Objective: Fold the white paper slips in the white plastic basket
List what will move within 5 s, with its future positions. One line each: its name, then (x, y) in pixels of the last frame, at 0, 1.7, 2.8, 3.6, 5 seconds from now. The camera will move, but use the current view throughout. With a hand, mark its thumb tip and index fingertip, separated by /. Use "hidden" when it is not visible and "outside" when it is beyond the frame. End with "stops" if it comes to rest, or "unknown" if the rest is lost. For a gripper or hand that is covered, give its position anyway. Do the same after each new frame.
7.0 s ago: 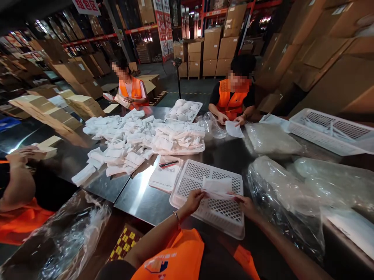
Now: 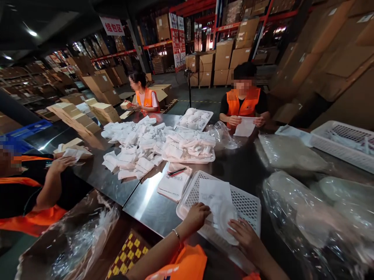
white paper slip: (218, 206) (218, 198) (217, 196) (215, 192) (231, 202)
translucent oval pad: hidden (220, 239) (218, 237) (229, 208) hidden
left hand: (208, 216)/(210, 215) (219, 227)/(216, 213) (217, 226)/(216, 212) (216, 229)/(215, 214) (225, 223)/(233, 219)
right hand: (239, 235)/(226, 230) (244, 219)/(243, 205) unknown

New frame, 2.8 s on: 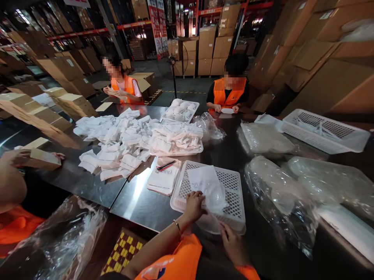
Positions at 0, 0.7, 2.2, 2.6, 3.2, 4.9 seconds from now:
white paper slip: (206, 185) (204, 182) (219, 189) (216, 191) (217, 193) (211, 196)
translucent oval pad: (209, 222) (218, 195) hidden hidden hidden hidden
left hand: (208, 213)/(206, 200) (207, 215)/(206, 202) (215, 210)/(222, 205) (202, 204)/(202, 202) unknown

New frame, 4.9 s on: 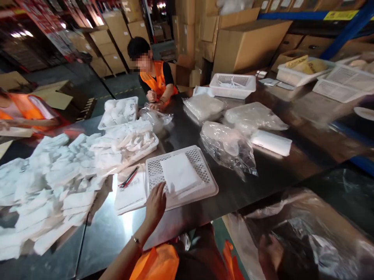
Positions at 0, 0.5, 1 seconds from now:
white paper slip: (181, 176) (180, 171) (183, 165)
left hand: (164, 191)/(166, 182) (177, 186)/(183, 175) (178, 183)/(179, 176)

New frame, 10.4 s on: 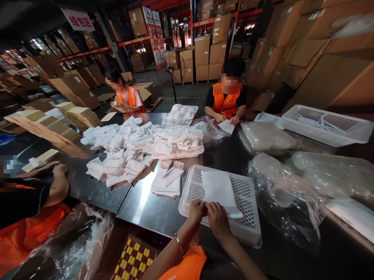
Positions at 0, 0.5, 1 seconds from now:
left hand: (210, 201)/(204, 207) (204, 208)/(202, 213) (197, 198)/(207, 190)

